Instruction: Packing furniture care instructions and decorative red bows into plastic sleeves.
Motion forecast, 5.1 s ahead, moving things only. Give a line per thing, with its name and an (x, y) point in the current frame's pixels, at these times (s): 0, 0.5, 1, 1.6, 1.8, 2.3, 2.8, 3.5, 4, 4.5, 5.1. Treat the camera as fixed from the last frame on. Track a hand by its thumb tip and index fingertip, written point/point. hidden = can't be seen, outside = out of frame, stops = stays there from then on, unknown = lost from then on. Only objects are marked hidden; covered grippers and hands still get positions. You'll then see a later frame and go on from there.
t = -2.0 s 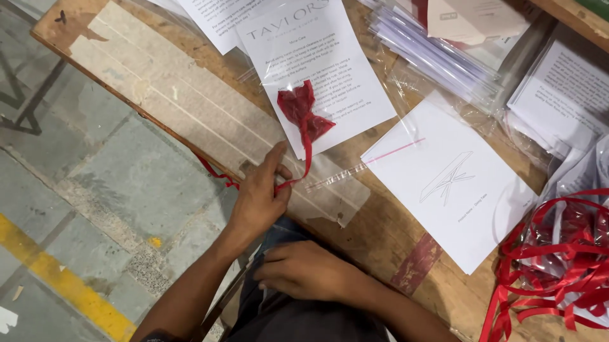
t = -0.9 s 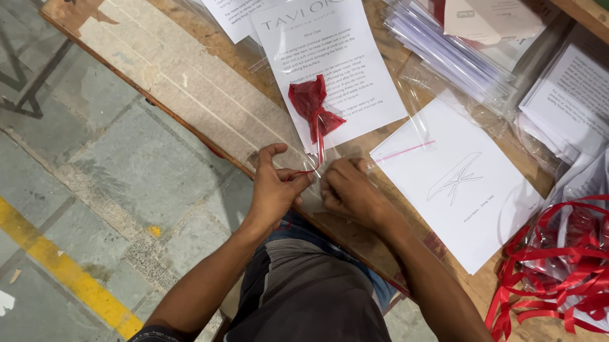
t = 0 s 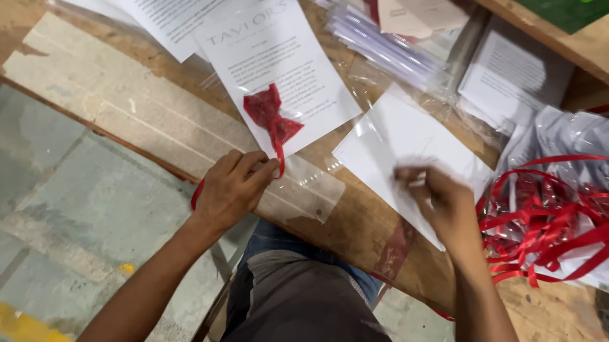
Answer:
plastic sleeve with care sheet and red bow: (278, 78) (283, 74) (281, 77) (278, 79) (279, 80) (279, 82) (278, 80) (279, 81) (273, 75) (277, 74) (245, 12)
clear adhesive backing strip: (379, 133) (369, 93) (363, 100) (353, 105) (356, 106) (358, 107) (354, 108) (356, 104) (352, 108) (355, 101) hidden
left hand: (265, 174)/(274, 158) (267, 179)/(276, 168) (264, 163)/(263, 154) (252, 156)/(245, 151) (248, 150)/(243, 149) (248, 154)/(246, 150) (251, 153)/(244, 158) (335, 167)/(308, 122) (307, 164)/(293, 125) (302, 164)/(291, 127) (290, 182)/(272, 141)
right hand: (415, 190)/(403, 179) (383, 112)/(389, 93) (391, 137)/(366, 126) (364, 119)/(364, 119) (369, 119)/(364, 118) (365, 123)/(365, 122) (357, 120)/(372, 126) (362, 120)/(377, 125) (317, 131)/(315, 114) (359, 104)/(370, 99) (221, 91)/(220, 76)

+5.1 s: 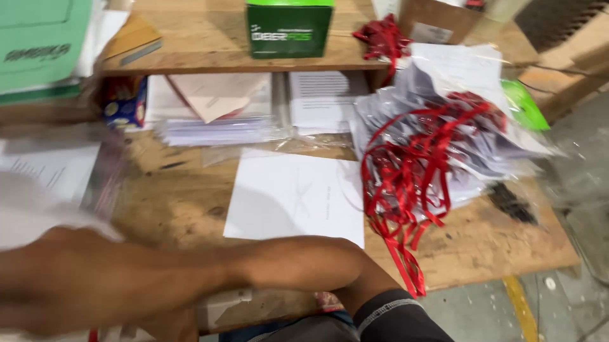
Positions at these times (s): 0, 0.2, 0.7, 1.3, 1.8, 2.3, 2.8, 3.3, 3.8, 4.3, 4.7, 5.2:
plastic sleeve with care sheet and red bow: (38, 204) (147, 170) (540, 45) (468, 119) (453, 110) (463, 87) (463, 87) (463, 87) (462, 83) (462, 81) (462, 79) (459, 71)
right hand: (22, 289)/(25, 273) (79, 260)/(79, 244) outside (457, 102)/(453, 82) (443, 103)/(444, 91) (536, 34)/(528, 27) (337, 203)/(335, 179) (413, 148)/(450, 91) (457, 119)/(453, 106) (459, 119)/(461, 96) (465, 113)/(454, 103) (488, 126)/(514, 107)

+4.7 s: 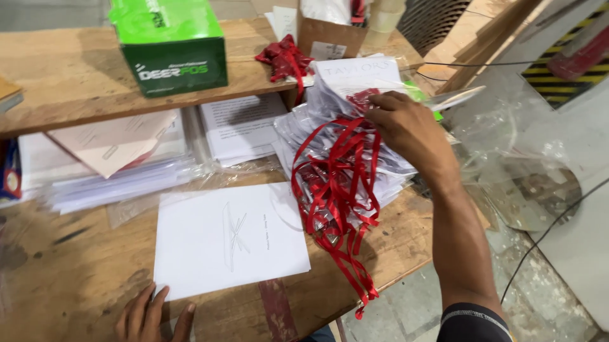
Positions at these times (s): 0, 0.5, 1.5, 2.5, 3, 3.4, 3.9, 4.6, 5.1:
plastic sleeve with care sheet and red bow: (366, 90) (354, 92) (364, 80) (357, 99) (342, 117) (343, 119) (343, 115) (372, 92) (367, 90)
left hand: (193, 308)/(167, 292) (187, 315)/(176, 298) (181, 300)/(164, 287) (178, 304)/(164, 289) (183, 306)/(169, 291) (185, 307)/(171, 293) (188, 301)/(170, 286) (398, 90)/(384, 68) (405, 105)/(384, 109)
right hand: (376, 122)/(365, 114) (392, 141)/(409, 120) (366, 71)/(391, 68) (357, 59)/(349, 70) (335, 146)/(336, 117) (362, 177)/(338, 156) (368, 111)/(358, 117) (419, 111)/(413, 101) (395, 104)/(370, 102)

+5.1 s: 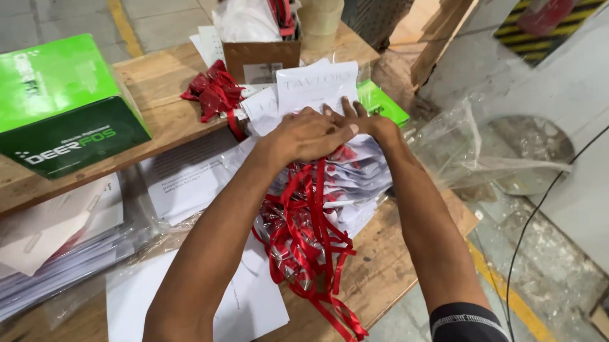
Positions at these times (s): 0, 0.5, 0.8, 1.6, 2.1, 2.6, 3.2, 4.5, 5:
plastic sleeve with care sheet and red bow: (322, 105) (311, 102) (300, 111) (300, 111) hidden hidden hidden hidden hidden
white sheet with table diagram: (228, 293) (228, 293) (228, 293) (228, 293) (221, 288) (208, 299) (204, 306) (235, 282) (235, 265)
left hand: (353, 129)/(338, 130) (339, 121)/(320, 137) (269, 192)/(278, 171) outside outside outside outside outside outside
right hand: (357, 110)/(331, 113) (336, 105)/(333, 100) (359, 54)/(358, 57) outside/(237, 328) outside/(206, 341) outside outside (258, 308)/(263, 283) (239, 316)/(244, 297)

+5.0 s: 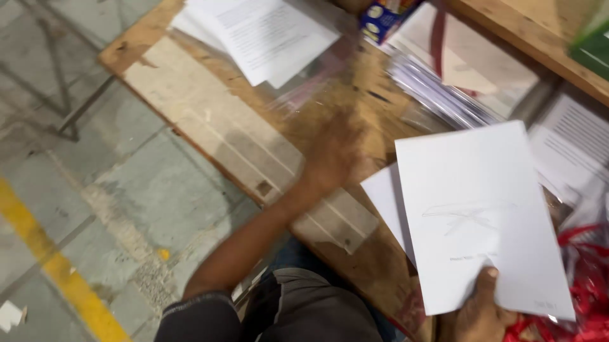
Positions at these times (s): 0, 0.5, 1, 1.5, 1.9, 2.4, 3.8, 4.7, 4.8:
white sheet with table diagram: (476, 220) (455, 216) (476, 217) (466, 225) (459, 236) (455, 238) (384, 239) (360, 192) (355, 192)
plastic sleeve with Taylors care sheet: (262, 33) (251, 29) (292, 97) (288, 105) (284, 105) (296, 108) (296, 109) (317, 108) (313, 104)
left hand: (358, 156)/(357, 122) (255, 80)/(261, 77) (306, 168)/(303, 167) (317, 174)/(311, 162) (341, 182)/(322, 166) (332, 163)/(326, 166) (323, 165)/(315, 151) (318, 165)/(321, 163) (317, 166)/(318, 165)
right hand: (488, 266)/(492, 259) (474, 260)/(483, 246) (488, 265)/(490, 256) (491, 272)/(491, 264) (486, 277)/(499, 264) (483, 279)/(499, 266) (420, 287)/(423, 278) (374, 237)/(374, 239) (379, 244)/(372, 249)

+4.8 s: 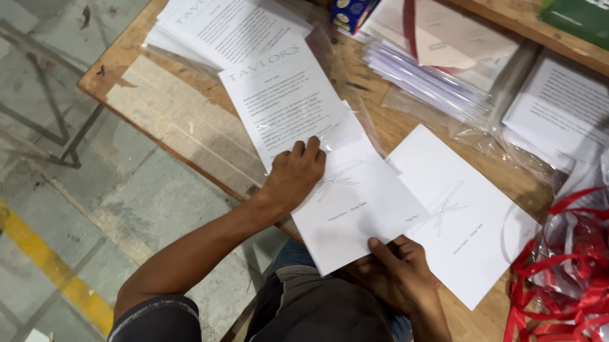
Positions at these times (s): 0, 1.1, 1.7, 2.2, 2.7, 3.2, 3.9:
plastic sleeve with Taylors care sheet: (287, 105) (283, 110) (277, 113) (272, 117) (281, 115) stops
left hand: (307, 164)/(307, 163) (305, 187)/(308, 173) (306, 181)/(302, 174) (303, 189)/(303, 177) (308, 195)/(316, 183) (311, 194)/(318, 181) (316, 195)/(320, 183)
right hand: (373, 233)/(369, 240) (335, 193)/(330, 179) (451, 196)/(452, 187) (435, 204)/(442, 192) outside outside outside

